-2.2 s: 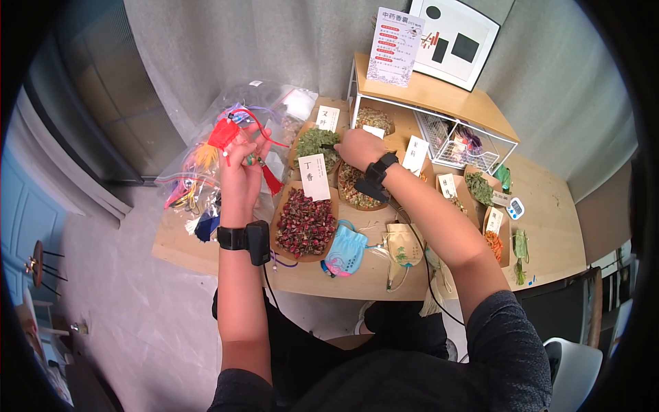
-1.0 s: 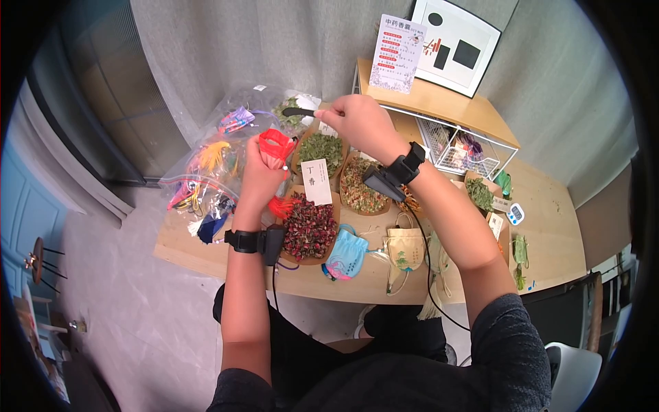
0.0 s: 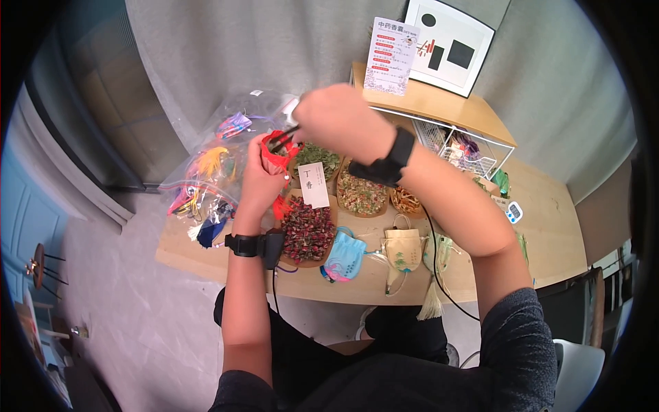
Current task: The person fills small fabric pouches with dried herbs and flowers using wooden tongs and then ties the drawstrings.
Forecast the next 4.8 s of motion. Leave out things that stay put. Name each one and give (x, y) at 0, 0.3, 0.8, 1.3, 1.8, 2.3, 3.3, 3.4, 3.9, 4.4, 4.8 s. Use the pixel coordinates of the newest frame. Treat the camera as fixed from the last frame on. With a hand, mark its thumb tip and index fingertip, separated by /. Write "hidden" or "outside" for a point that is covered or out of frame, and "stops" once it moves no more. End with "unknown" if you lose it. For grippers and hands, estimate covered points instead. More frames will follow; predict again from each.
red fabric drawstring pouch: (276, 152) (273, 153) (276, 150) (266, 150) (247, 142) (255, 146) (276, 158) (275, 155) (254, 147) (257, 146) (259, 146)
dark wooden tongs: (289, 133) (295, 119) (274, 110) (268, 102) (277, 113) (271, 131) (282, 155) (285, 150) (337, 146) (328, 155) (316, 154)
left hand: (287, 174)/(275, 137) (284, 171)/(268, 133) (300, 166)/(263, 126) (290, 160)/(251, 129) (272, 159)/(263, 135) (279, 166)/(271, 139) (294, 168)/(271, 135) (287, 167)/(264, 135) (270, 165)/(246, 134) (274, 165)/(252, 134) (274, 166)/(254, 134)
right hand: (300, 142)/(314, 126) (309, 122)/(324, 113) (286, 136)/(288, 130) (268, 135)/(271, 137) (276, 138)/(283, 143) (277, 157)/(289, 154) (313, 148)/(317, 147) (312, 143)/(319, 138) (349, 147)/(353, 147) (341, 155)/(345, 157) (322, 155)/(337, 153)

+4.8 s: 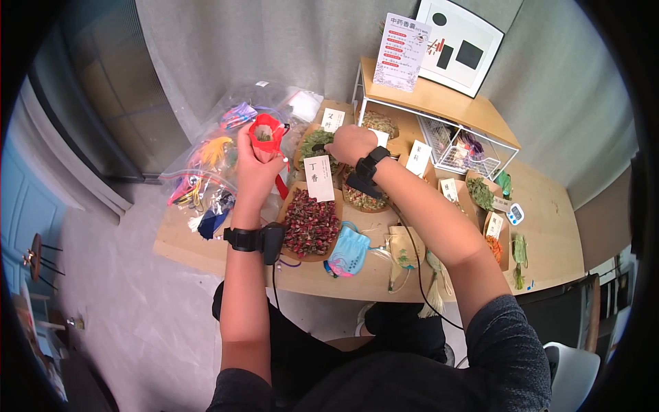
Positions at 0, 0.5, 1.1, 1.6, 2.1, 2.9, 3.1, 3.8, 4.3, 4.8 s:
red fabric drawstring pouch: (266, 136) (269, 137) (281, 143) (281, 143) (274, 140) (274, 139) (276, 141) (283, 144) (284, 145) (278, 142)
dark wooden tongs: (322, 147) (315, 150) (326, 125) (302, 133) (347, 155) (337, 144) (339, 133) (324, 119) (297, 133) (302, 111)
left hand: (280, 158)/(261, 124) (283, 157)/(262, 123) (287, 163)/(271, 129) (289, 164)/(272, 130) (284, 160)/(265, 130) (284, 160)/(266, 130) (285, 161)/(267, 131) (290, 164)/(271, 133) stops
right hand: (328, 148)/(344, 147) (331, 146)/(332, 148) (340, 123)/(349, 123) (307, 134)/(330, 128) (358, 160)/(369, 154) (342, 148)/(351, 146) (343, 139)/(354, 139) (333, 124)/(349, 125) (306, 135)/(318, 126) (320, 111)/(327, 98)

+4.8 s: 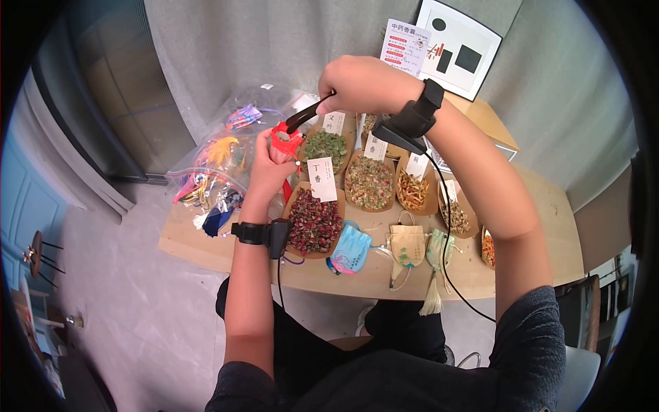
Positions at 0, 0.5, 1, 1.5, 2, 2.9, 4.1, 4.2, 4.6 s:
dark wooden tongs: (308, 112) (321, 108) (347, 141) (338, 142) (333, 117) (332, 132) (346, 141) (347, 141) (345, 136)
right hand: (325, 112)/(332, 100) (338, 110)/(352, 105) (363, 144)/(365, 146) (344, 144)/(356, 144) (342, 120)/(361, 126) (343, 135)/(353, 130) (355, 146)/(362, 145) (356, 142)/(364, 144) (352, 141)/(361, 146)

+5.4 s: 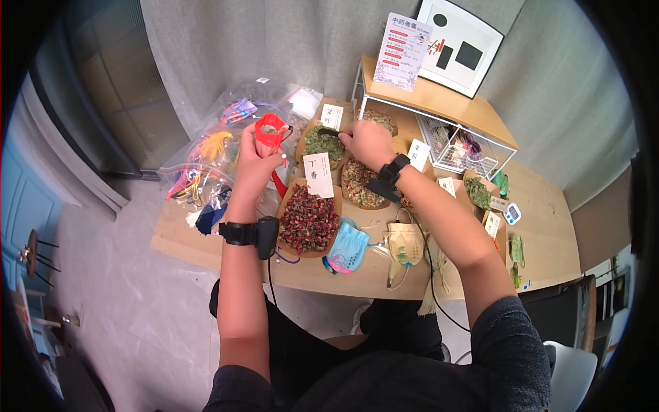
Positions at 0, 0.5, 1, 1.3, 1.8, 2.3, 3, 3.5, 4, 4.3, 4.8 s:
dark wooden tongs: (334, 133) (312, 115) (333, 119) (327, 132) (338, 137) (321, 143) (328, 145) (332, 129) (297, 126) (312, 110) (347, 142)
right hand: (342, 138)/(355, 141) (325, 124)/(338, 127) (341, 121)/(351, 126) (338, 133)/(343, 136) (349, 137)/(355, 142) (330, 146)/(339, 149) (333, 147)/(343, 146) (341, 135)/(349, 136) (314, 132)/(326, 133) (327, 116)/(341, 114) (356, 144)/(365, 146)

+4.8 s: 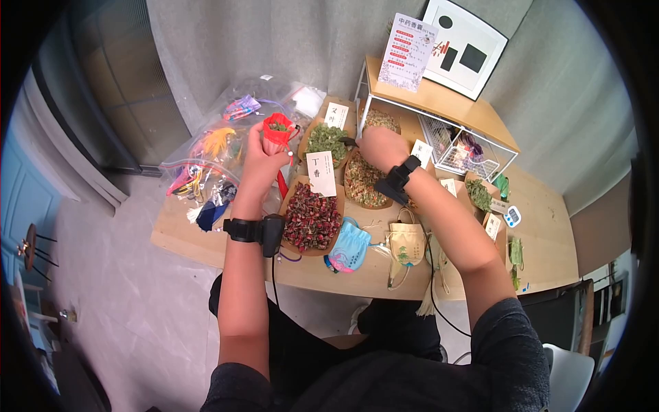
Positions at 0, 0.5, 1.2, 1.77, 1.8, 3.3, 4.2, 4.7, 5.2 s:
dark wooden tongs: (350, 141) (328, 145) (329, 111) (316, 115) (312, 116) (349, 133) (329, 144) (336, 115) (309, 121)
right hand: (359, 143)/(368, 145) (338, 148)/(347, 147) (339, 119)/(352, 123) (328, 123)/(339, 115) (327, 123)/(338, 115) (362, 140)/(363, 142) (344, 145)/(345, 148) (348, 121)/(354, 122) (325, 130)/(329, 120)

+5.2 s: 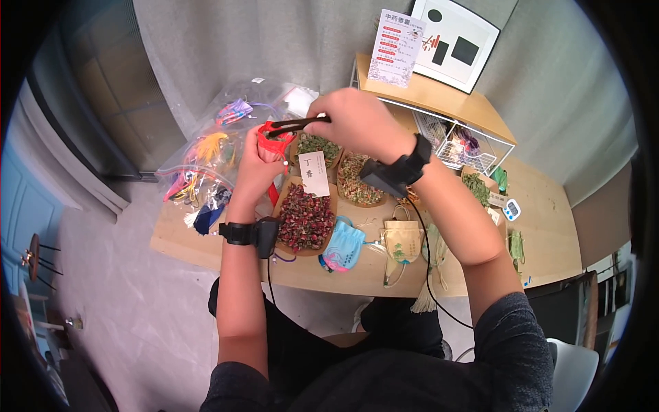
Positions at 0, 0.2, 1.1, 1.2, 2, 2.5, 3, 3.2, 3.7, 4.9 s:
dark wooden tongs: (295, 124) (297, 124) (307, 139) (308, 141) (329, 131) (325, 138) (322, 109) (297, 122) (329, 117) (323, 128)
right hand: (312, 132)/(315, 122) (316, 121)/(322, 114) (317, 132)/(318, 131) (314, 130)/(316, 132) (343, 130)/(344, 133) (338, 133)/(338, 135) (335, 114)/(350, 115) (315, 125)/(333, 121) (347, 121)/(346, 123) (339, 135)/(338, 136)

